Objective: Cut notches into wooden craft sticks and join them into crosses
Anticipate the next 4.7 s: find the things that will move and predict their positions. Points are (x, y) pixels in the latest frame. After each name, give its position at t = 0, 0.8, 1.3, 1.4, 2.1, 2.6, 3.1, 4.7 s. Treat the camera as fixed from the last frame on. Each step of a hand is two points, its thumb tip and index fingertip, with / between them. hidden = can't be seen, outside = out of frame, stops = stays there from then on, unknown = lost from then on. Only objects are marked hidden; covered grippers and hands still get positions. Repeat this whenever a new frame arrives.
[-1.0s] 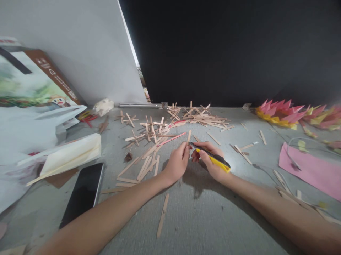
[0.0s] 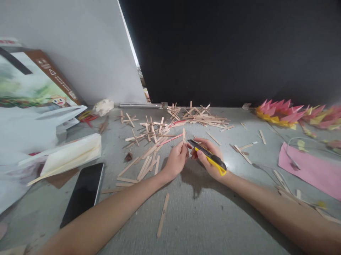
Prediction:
left hand: (188, 143)/(190, 152) (190, 146)/(189, 149) (191, 146)/(191, 148) (191, 145)/(190, 148) (190, 144)/(188, 149) (189, 144)/(188, 148) (189, 144)/(189, 147) (194, 147)/(193, 150)

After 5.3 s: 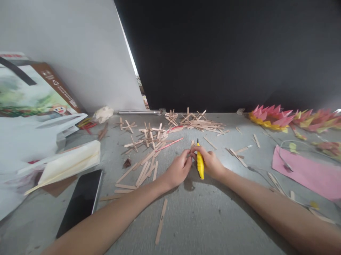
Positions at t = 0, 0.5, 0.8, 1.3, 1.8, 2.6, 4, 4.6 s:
yellow and black utility knife: (200, 161) (198, 161) (199, 160) (200, 155) (203, 155) (206, 153) stops
right hand: (193, 157)/(190, 153) (193, 156)/(190, 153) (193, 154)/(189, 151) (191, 154)/(192, 149) (191, 153)/(196, 155) (194, 151)/(197, 156) (194, 149)/(198, 152) (195, 147)/(196, 151)

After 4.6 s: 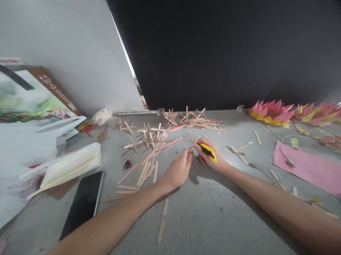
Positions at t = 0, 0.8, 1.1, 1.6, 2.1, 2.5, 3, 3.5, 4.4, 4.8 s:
right hand: (195, 146)/(196, 150) (192, 151)/(195, 151) (194, 147)/(196, 150) (192, 152)/(195, 154) (194, 149)/(197, 151) (191, 155)/(196, 155) stops

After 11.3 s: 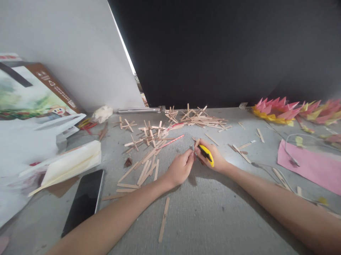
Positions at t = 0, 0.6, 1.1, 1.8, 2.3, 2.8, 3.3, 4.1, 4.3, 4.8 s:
right hand: (192, 152)/(198, 153) (192, 152)/(198, 153) (194, 149)/(199, 150) (196, 146)/(199, 147) (193, 149)/(198, 150) (193, 150)/(198, 150) (193, 150)/(199, 151) (193, 152)/(198, 152) (194, 148)/(199, 149) (194, 149)/(199, 150)

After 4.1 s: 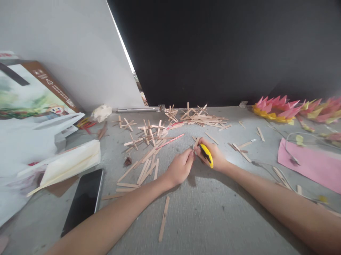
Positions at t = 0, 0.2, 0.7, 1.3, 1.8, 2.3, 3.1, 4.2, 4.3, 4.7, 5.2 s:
yellow and black utility knife: (206, 154) (208, 150) (207, 151) (207, 151) (208, 150) (209, 149) (208, 150) (211, 160) (211, 160) (210, 150) (214, 147)
wooden craft stick: (195, 147) (195, 147) (195, 147) (195, 147) (195, 147) (192, 150) (192, 147) (190, 145) (190, 146) (190, 145) (187, 144)
right hand: (193, 151)/(198, 151) (194, 147)/(199, 148) (194, 148)/(199, 149) (194, 148)/(199, 149) (196, 146)/(198, 148) (198, 144)/(195, 144) (196, 146)/(194, 145) (196, 160)/(190, 153) (195, 161)/(190, 154) (198, 145)/(198, 138) (202, 142)/(200, 134)

